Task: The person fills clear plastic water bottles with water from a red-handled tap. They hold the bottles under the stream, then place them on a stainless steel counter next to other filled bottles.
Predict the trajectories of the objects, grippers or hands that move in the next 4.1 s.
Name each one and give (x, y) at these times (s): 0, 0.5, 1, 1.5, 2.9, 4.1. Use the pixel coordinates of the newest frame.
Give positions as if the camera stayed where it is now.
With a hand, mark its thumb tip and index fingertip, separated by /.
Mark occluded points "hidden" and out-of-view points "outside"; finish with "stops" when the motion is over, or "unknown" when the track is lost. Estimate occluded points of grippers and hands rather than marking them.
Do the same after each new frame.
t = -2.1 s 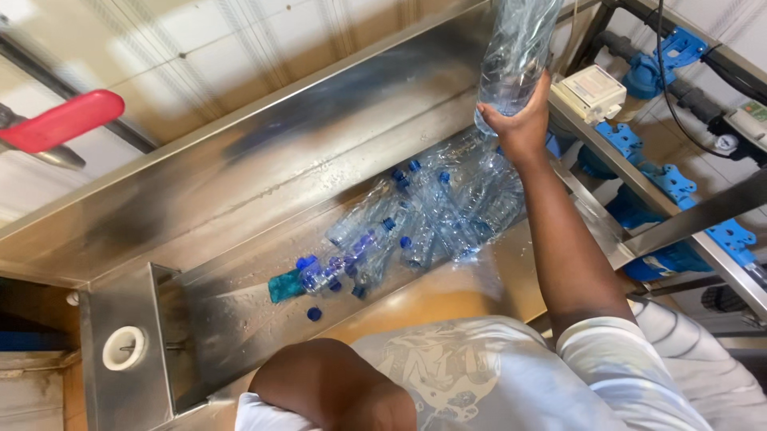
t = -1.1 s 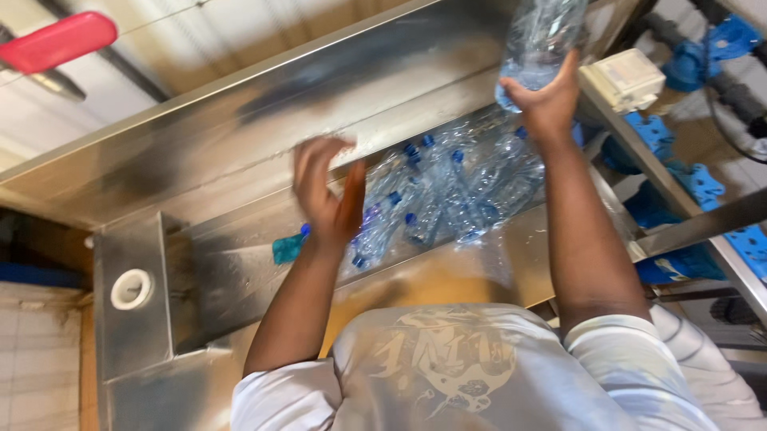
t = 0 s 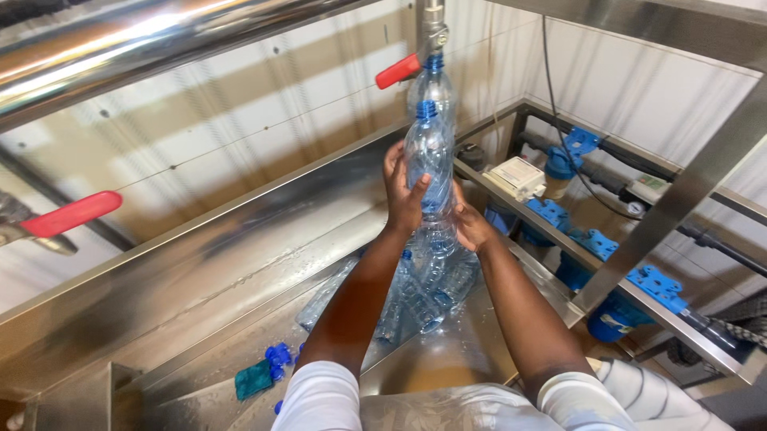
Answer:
clear plastic bottle with blue neck: (434, 98) (435, 136) stops
clear plastic bottle with blue neck: (429, 165) (473, 171) (480, 172) (480, 179) (481, 156) (483, 153)
left hand: (433, 166)/(418, 138) (473, 126)/(425, 91) (454, 124)/(440, 111) (419, 122)/(434, 130) (468, 125)/(454, 107) (466, 125)/(453, 111)
right hand: (448, 197)/(435, 171) (501, 184)/(445, 178) (509, 186)/(455, 179) (503, 190)/(457, 183) (461, 196)/(479, 179) (444, 206)/(485, 173)

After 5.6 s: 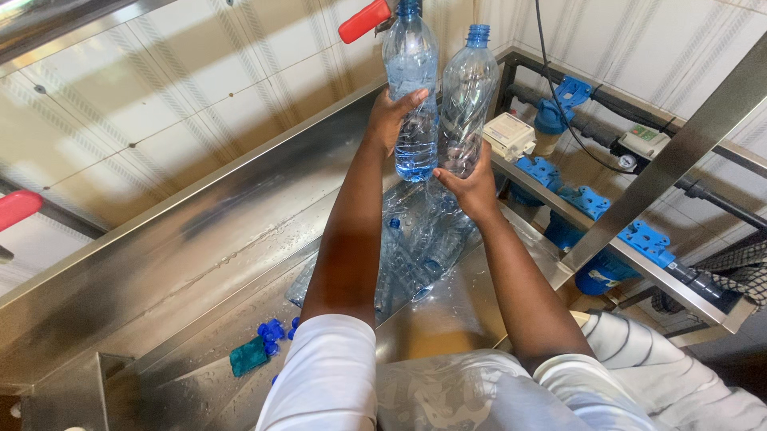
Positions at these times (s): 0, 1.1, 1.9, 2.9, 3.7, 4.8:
clear plastic bottle with blue neck: (412, 92) (414, 91) (418, 91) (240, 213) (234, 219) (243, 220)
clear plastic bottle with blue neck: (464, 114) (466, 112) (471, 106) (424, 116) (419, 130) (425, 128)
left hand: (445, 78)/(428, 61) (444, 80)/(429, 67) (451, 78)/(426, 62) (267, 195)/(224, 193) (257, 197)/(205, 202) unknown
right hand: (424, 169)/(468, 131) (425, 173)/(468, 133) (450, 157)/(494, 107) (393, 141)/(440, 103) (394, 137)/(426, 103) (399, 145)/(421, 113)

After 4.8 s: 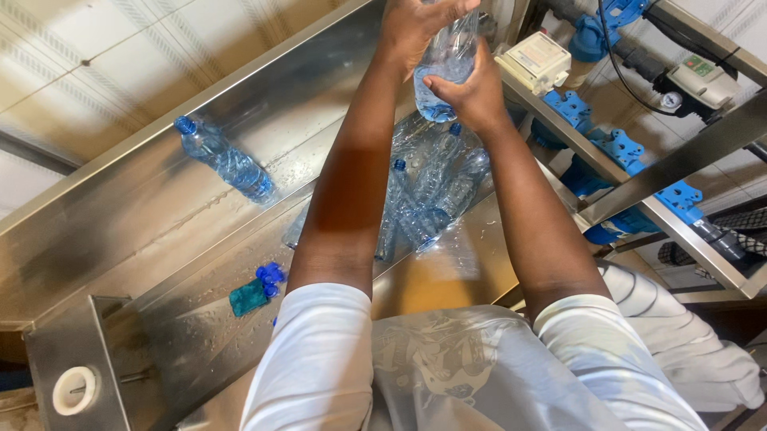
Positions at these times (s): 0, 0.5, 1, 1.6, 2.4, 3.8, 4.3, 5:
clear plastic bottle with blue neck: (448, 50) (440, 25) (444, 8) outside (444, 9) (448, 12) stops
clear plastic bottle with blue neck: (461, 187) (461, 187) (461, 187) (466, 157) (477, 183) (537, 192) (545, 210) (517, 198)
right hand: (414, 73)/(445, 29) (403, 92)/(449, 44) (472, 120)/(505, 128) (448, 154)/(473, 150) (463, 200)/(502, 180) (494, 219)/(558, 192) (546, 209)/(587, 176) (534, 169)/(534, 144)

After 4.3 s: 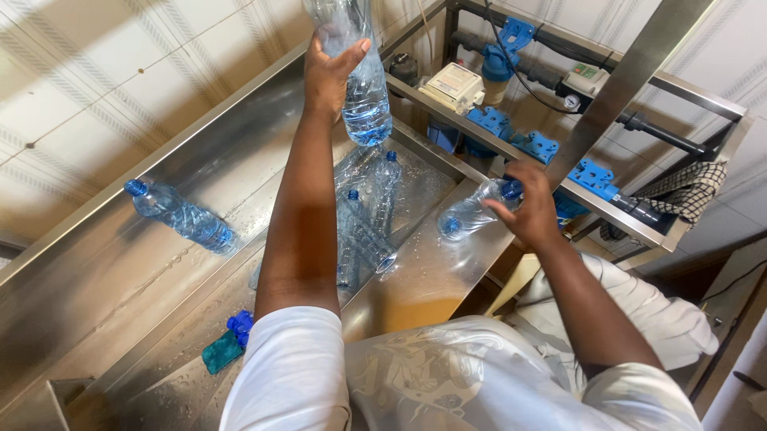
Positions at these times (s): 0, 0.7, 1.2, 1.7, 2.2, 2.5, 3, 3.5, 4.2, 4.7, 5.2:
clear plastic bottle with blue neck: (355, 62) (355, 61) (353, 54) (351, 49) (350, 51) (349, 50) (349, 48) (350, 47) (262, 173) (142, 246) (144, 235)
clear plastic bottle with blue neck: (478, 210) (448, 203) (455, 199) (455, 194) (454, 195) (455, 191) (441, 144) (410, 35) (324, 65) (322, 84) (308, 83)
left hand: (379, 28)/(351, 11) (380, 29)/(353, 8) (380, 32)/(358, 10) (380, 33)/(353, 10) (380, 34)/(354, 14) (381, 32)/(353, 11) (380, 36)/(353, 13) (388, 28)/(356, 6) (288, 167)/(251, 152) (155, 219)/(97, 230) (154, 205)/(90, 234)
right hand: (480, 209)/(505, 175) (459, 176)/(456, 155) (440, 199)/(462, 157) (434, 206)/(478, 161) (434, 202)/(473, 166) (434, 201)/(479, 168) (421, 160)/(461, 125) (399, 71)/(441, 4) (334, 48)/(354, 12) (386, 41)/(382, 27) (370, 67)/(353, 40)

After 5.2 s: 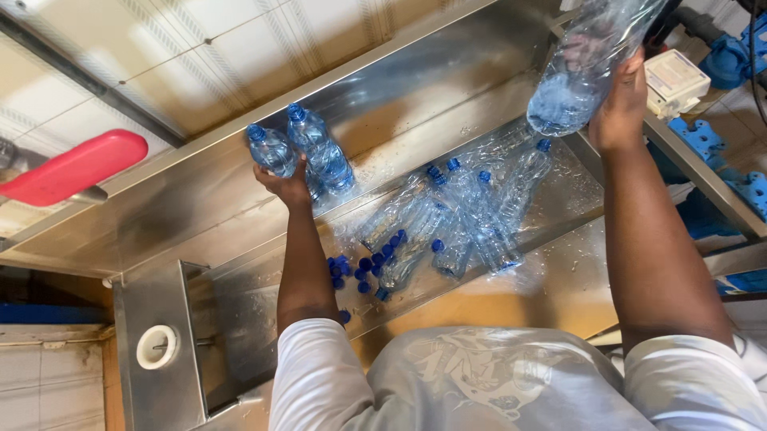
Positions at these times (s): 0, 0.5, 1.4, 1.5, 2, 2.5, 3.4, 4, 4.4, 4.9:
clear plastic bottle with blue neck: (590, 60) (591, 31) (596, 44) (601, 49) (601, 42) (600, 41) (599, 52) (601, 40) stops
left hand: (302, 137)/(240, 149) (355, 104)/(284, 98) (684, 15)/outside (682, 16)/outside (686, 16)/outside (687, 13)/outside (684, 16)/outside (686, 14)/outside (683, 13)/outside (678, 16)/outside
right hand: (643, 47)/outside (615, 34)/(618, 13) (541, 127)/(558, 77) (589, 111)/(564, 69) (565, 116)/(571, 69) (543, 115)/(584, 51) (547, 115)/(581, 47) (549, 112)/(582, 51) (550, 111)/(585, 47) (551, 111)/(588, 43)

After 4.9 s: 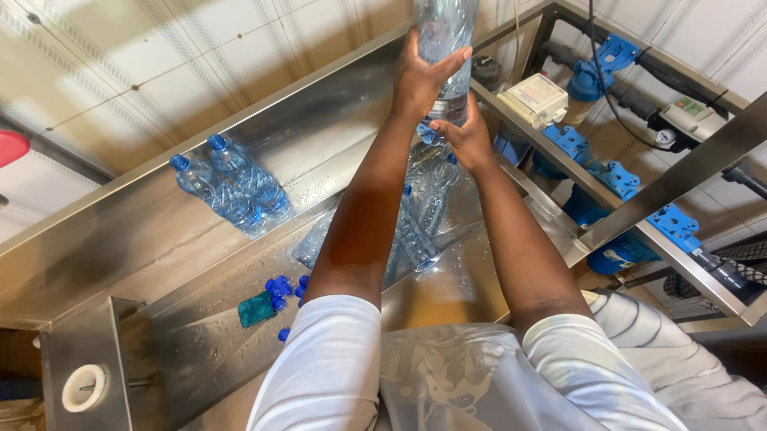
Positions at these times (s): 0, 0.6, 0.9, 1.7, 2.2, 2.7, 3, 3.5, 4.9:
clear plastic bottle with blue neck: (446, 62) (442, 81) (442, 81) (448, 48) (450, 44) (449, 42) (449, 41) (449, 38) (201, 233)
clear plastic bottle with blue neck: (415, 237) (415, 237) (415, 237) (500, 118) (522, 43) (521, 43) (520, 43) (520, 39) (420, 87)
left hand: (481, 40)/(447, 25) (477, 48)/(436, 18) (483, 48)/(436, 13) (487, 46)/(449, 22) (486, 45)/(448, 17) (485, 47)/(449, 15) (485, 45)/(451, 14) (486, 45)/(450, 14) (190, 226)/(166, 216)
right hand: (420, 116)/(445, 66) (418, 113)/(442, 75) (385, 218)/(412, 172) (484, 143)/(515, 119) (480, 103)/(519, 48) (476, 103)/(518, 49) (469, 111)/(529, 49) (473, 112)/(525, 46) (420, 91)/(464, 46)

